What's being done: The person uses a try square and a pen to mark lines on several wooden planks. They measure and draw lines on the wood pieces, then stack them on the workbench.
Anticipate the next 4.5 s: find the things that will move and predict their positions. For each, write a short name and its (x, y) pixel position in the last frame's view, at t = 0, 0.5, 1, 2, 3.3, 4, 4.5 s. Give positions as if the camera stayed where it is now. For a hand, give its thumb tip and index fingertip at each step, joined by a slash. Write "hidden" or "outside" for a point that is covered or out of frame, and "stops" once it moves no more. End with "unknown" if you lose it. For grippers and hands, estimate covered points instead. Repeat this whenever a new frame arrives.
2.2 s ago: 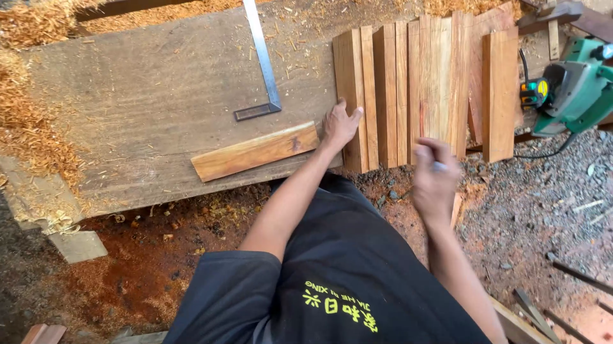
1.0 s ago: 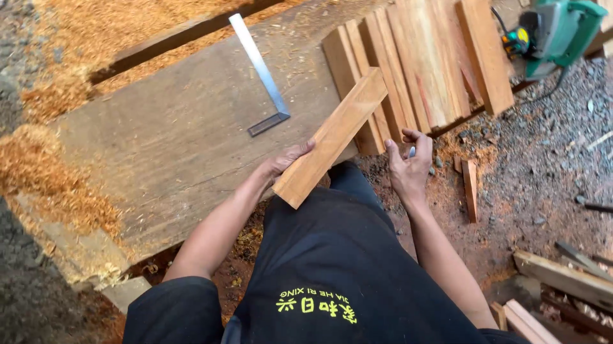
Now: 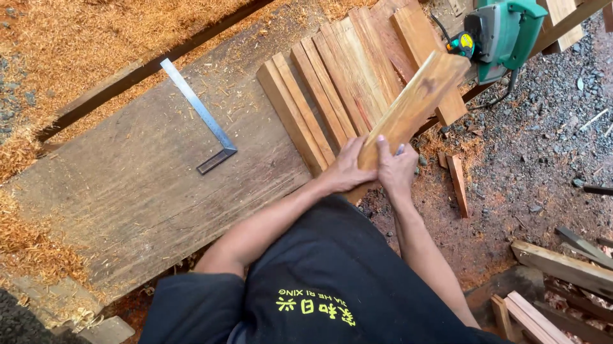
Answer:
brown plank with dark knot: (407, 117) (428, 118) (421, 105) (393, 69) (392, 103) (365, 111) (360, 117)
orange-brown wooden plank: (292, 119) (296, 123) (314, 113) (321, 108) (336, 102) (341, 106) (351, 113)
tan wooden plank: (305, 110) (311, 117) (329, 105) (315, 100) stops
tan wooden plank: (319, 98) (319, 98) (338, 101) (328, 95) stops
blue and clear pen: (400, 150) (443, 137) (443, 121) (419, 93) (390, 143) (359, 155) (357, 162)
left hand: (379, 177)/(367, 137) (318, 119)/(288, 118) (324, 115)/(308, 110) (326, 90)/(331, 100) (323, 104)/(352, 121) (343, 136)/(327, 144) (352, 135)/(341, 132)
right hand: (378, 138)/(381, 142) (412, 129)/(416, 141) (411, 119)/(416, 124) (400, 97)/(413, 106) (378, 134)/(373, 145) (348, 143)/(356, 137) (347, 153)/(357, 135)

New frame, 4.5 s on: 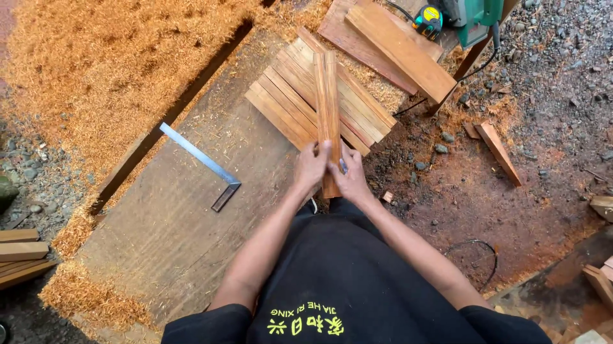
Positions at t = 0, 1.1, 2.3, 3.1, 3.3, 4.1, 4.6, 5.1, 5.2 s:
brown plank with dark knot: (332, 122) (191, 248) stops
orange-brown wooden plank: (322, 122) (182, 254) stops
smooth reddish-brown plank: (400, 52) (400, 52) (400, 52) (400, 52) (393, 36) (381, 100) (347, 125) (285, 127) (275, 132)
pair of pale planks: (350, 97) (350, 97) (344, 76) (338, 86) stops
blue and clear pen: (343, 166) (385, 109) (390, 94) (427, 59) (441, 60) (416, 93) (401, 93) (378, 92) (380, 92)
left hand: (328, 142)/(322, 141) (209, 255)/(196, 262) (361, 114)/(357, 88) (367, 122)/(359, 93) (367, 123)/(359, 93) (350, 98)/(364, 56) (335, 154)/(314, 118) (307, 151)/(298, 157) (297, 152)/(287, 158)
right hand: (329, 160)/(337, 139) (362, 124)/(377, 100) (376, 104)/(373, 91) (400, 66)/(425, 41) (403, 70)/(427, 43) (408, 119)/(391, 109) (374, 134)/(361, 102) (363, 105)/(363, 87) (365, 101)/(365, 91)

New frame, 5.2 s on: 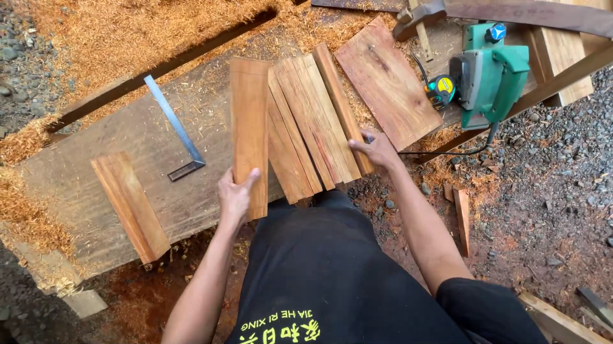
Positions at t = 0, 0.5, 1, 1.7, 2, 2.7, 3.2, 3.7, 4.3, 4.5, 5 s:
smooth reddish-brown plank: (249, 139) (254, 130) (242, 133) (276, 138) (276, 126) (257, 124) (157, 208) (170, 186) (160, 183) (148, 192) (147, 191)
reddish-brown wooden plank: (344, 109) (352, 106) (292, 133) (295, 130) (292, 124) (271, 116) (168, 202) (181, 180) (171, 178) (158, 189) (158, 187)
blue and clear pen: (367, 140) (387, 145) (311, 171) (310, 191) (304, 185) (254, 178) (223, 173) (240, 142) (265, 219) (277, 210) (337, 200)
steel try square: (179, 128) (179, 128) (179, 128) (179, 128) (179, 128) (179, 128) (179, 128) (192, 98) (201, 98) stops
left hand: (259, 169)/(250, 168) (263, 166)/(257, 161) (224, 177)/(214, 165) (256, 129)/(252, 113) (291, 144)/(276, 130) (293, 156)/(266, 146) (172, 233)/(149, 226) (178, 199)/(159, 192) (171, 200)/(147, 197) (166, 199)/(133, 200) (286, 161)/(269, 150)
right hand: (348, 144)/(355, 132) (364, 143)/(373, 152) (300, 167)/(311, 154) (303, 188)/(313, 181) (298, 178)/(309, 176) (294, 190)/(301, 168) (200, 190)/(178, 173) (211, 148)/(208, 137) (228, 214)/(231, 202) (263, 205)/(271, 200) (325, 193)/(332, 192)

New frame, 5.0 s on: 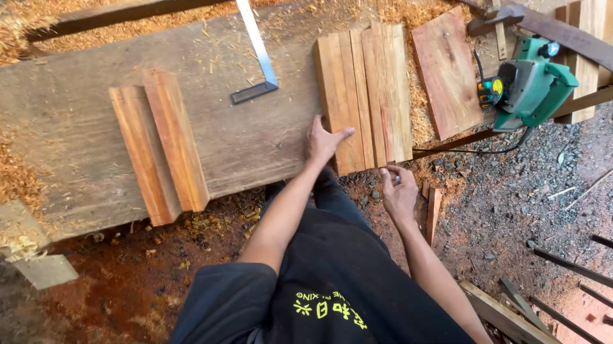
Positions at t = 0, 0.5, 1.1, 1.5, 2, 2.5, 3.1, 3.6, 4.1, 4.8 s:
tan wooden plank: (332, 105) (310, 118) (291, 133) (289, 132) (276, 130) (272, 125) (289, 128) (282, 118) stops
tan wooden plank: (346, 103) (327, 113) (312, 125) (311, 124) (324, 125) (308, 157) (299, 133) (293, 118) stops
pair of tan planks: (365, 100) (365, 100) (365, 100) (365, 100) (365, 100) (365, 100) (365, 100) (365, 100) (342, 103) (345, 106)
blue and clear pen: (397, 179) (376, 185) (350, 194) (333, 199) (348, 152) (366, 94) (370, 79) (376, 181) (382, 189) (391, 201)
left hand: (352, 132)/(325, 119) (328, 142)/(318, 136) (293, 151)/(285, 145) (288, 151)/(281, 142) (267, 150)/(274, 144) (273, 157)/(259, 135) (287, 163)/(273, 151) (337, 141)/(306, 125) (340, 142)/(335, 144) (363, 136)/(342, 132)
right hand: (386, 170)/(390, 170) (335, 176)/(352, 153) (318, 168)/(318, 164) (310, 163)/(312, 161) (334, 175)/(346, 168) (345, 141)/(332, 136) (324, 103)/(321, 76) (360, 174)/(365, 178) (355, 168)/(362, 177) (359, 176)/(363, 167)

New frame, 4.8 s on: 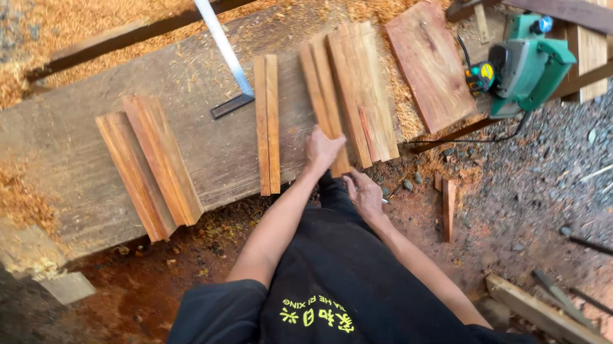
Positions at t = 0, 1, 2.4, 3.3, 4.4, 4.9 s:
pair of tan planks: (325, 105) (308, 112) stops
pair of red-streaked planks: (355, 97) (355, 97) (349, 92) (344, 93) stops
pair of pale planks: (377, 91) (377, 91) (373, 88) (382, 86) (376, 75) (376, 75)
blue and clear pen: (379, 199) (377, 200) hidden (457, 177) hidden hidden
left hand: (343, 135)/(323, 133) (370, 137)/(348, 122) (372, 131)/(352, 129) (400, 107)/(381, 125) (213, 168)/(175, 176) (158, 192)/(132, 192)
right hand: (345, 175)/(349, 166) (374, 149)/(375, 162) (373, 149)/(385, 141) (396, 155)/(418, 139) (422, 128)/(428, 112) (195, 147)/(183, 149)

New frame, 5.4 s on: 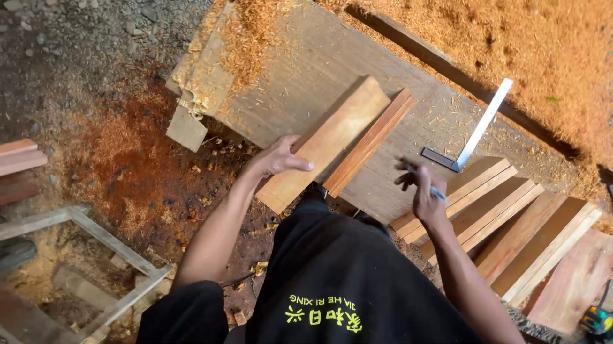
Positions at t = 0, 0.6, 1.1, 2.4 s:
brown plank with dark knot: (319, 137) (345, 195) (343, 201) (340, 202)
orange-brown wooden plank: (327, 146) (351, 209) (350, 215) (341, 185)
blue and clear pen: (428, 186) (394, 232) (401, 245) (390, 167)
left hand: (307, 168)/(304, 155) (344, 232)/(338, 201) (342, 237)/(336, 204) (326, 183)/(332, 183)
right hand: (414, 169)/(401, 163) (368, 224)/(371, 225) (369, 229)/(372, 230) (364, 154)/(373, 174)

